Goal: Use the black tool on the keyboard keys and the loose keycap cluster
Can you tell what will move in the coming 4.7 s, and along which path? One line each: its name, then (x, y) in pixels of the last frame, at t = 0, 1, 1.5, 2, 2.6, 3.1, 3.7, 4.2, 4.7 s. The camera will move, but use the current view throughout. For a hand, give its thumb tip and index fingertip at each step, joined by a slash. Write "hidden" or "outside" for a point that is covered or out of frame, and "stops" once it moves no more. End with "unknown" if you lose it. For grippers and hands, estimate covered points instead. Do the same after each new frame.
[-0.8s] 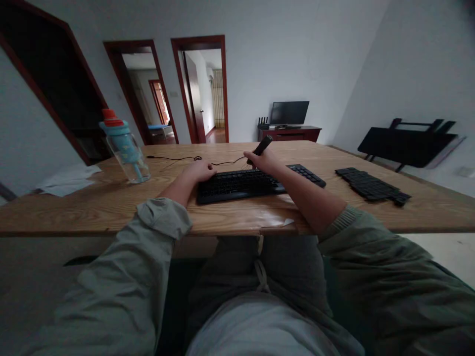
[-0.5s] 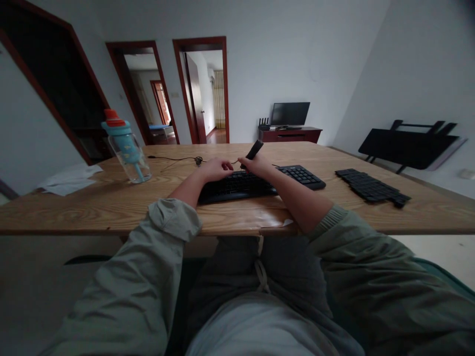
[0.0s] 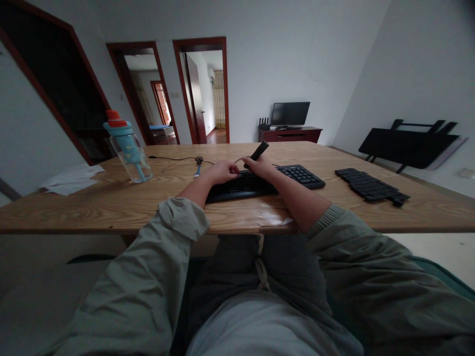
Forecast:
black keycap puller tool: (258, 153) (255, 157) (251, 152) (247, 151) (243, 150) (237, 150) (264, 144) (360, 127) outside
left hand: (238, 177)/(239, 176) (236, 175)/(237, 173) (238, 177)/(237, 178) (224, 169)/(225, 171) (220, 171)/(222, 174) stops
right hand: (243, 159)/(247, 168) (241, 165)/(248, 169) (237, 153)/(240, 157) unknown

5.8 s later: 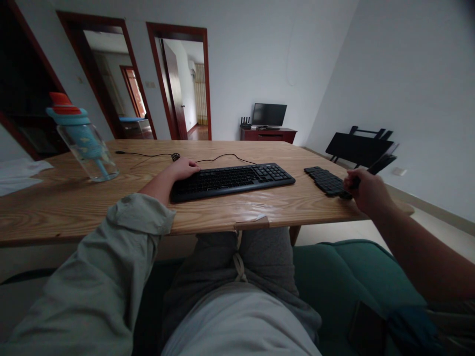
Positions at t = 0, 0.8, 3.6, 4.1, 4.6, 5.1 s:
black keycap puller tool: (374, 170) (377, 172) (339, 192) (353, 192) (367, 191) (364, 191)

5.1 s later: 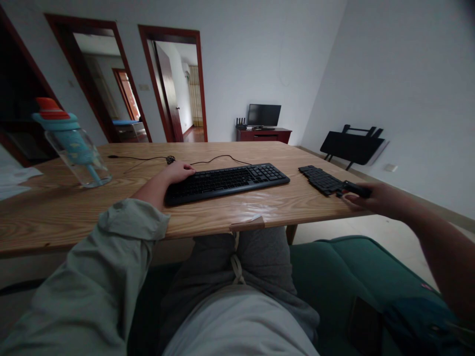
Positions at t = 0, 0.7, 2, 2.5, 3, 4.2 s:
black keycap puller tool: (356, 189) (350, 189) (350, 186) (342, 187) (384, 141) (224, 157)
left hand: (195, 174)/(195, 176) (194, 174)/(195, 175) (194, 174)/(195, 177) (194, 174)/(195, 176) (195, 175)/(194, 177) (204, 177)/(206, 176)
right hand: (345, 197)/(343, 194) (339, 197)/(339, 197) (339, 197)/(337, 191) (333, 195)/(335, 197) (355, 144)/(340, 151) (208, 158)/(216, 168)

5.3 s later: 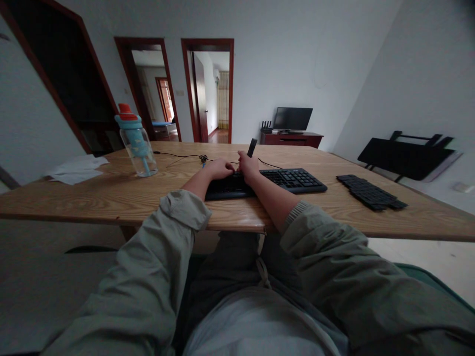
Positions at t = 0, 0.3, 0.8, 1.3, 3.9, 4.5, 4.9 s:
black keycap puller tool: (250, 151) (246, 150) (236, 149) (255, 146) (424, 209) (407, 204) (436, 185)
right hand: (239, 152)/(240, 157) (238, 150)/(237, 157) (229, 151)/(232, 160) (246, 144)/(246, 152) (402, 217)/(408, 208) (391, 212)/(386, 207) (400, 189)/(397, 186)

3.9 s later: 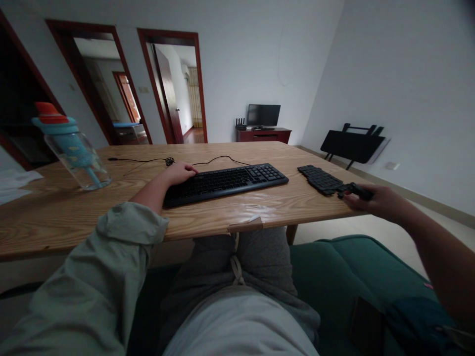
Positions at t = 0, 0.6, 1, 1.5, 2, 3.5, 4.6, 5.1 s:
black keycap puller tool: (360, 192) (350, 189) (365, 171) (208, 146) (219, 157) (217, 156) (215, 157) (213, 154)
left hand: (196, 174)/(197, 176) (195, 175)/(198, 176) (191, 174)/(193, 175) (180, 178)/(182, 177) (193, 177)/(196, 175) (196, 181)/(200, 181) (199, 179)/(200, 177) (195, 178)/(197, 179)
right hand: (346, 200)/(350, 192) (339, 197)/(336, 193) (341, 177)/(340, 175) (189, 148)/(203, 159) (202, 157)/(209, 166) (199, 158)/(207, 168) (202, 164)/(207, 170) (200, 156)/(200, 162)

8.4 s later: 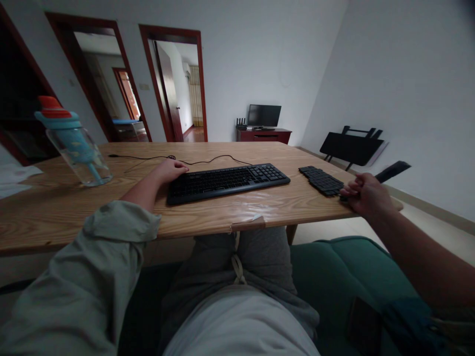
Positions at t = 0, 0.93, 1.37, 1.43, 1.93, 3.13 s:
black keycap puller tool: hidden (398, 167) (355, 200) (356, 200) (350, 199) (357, 192)

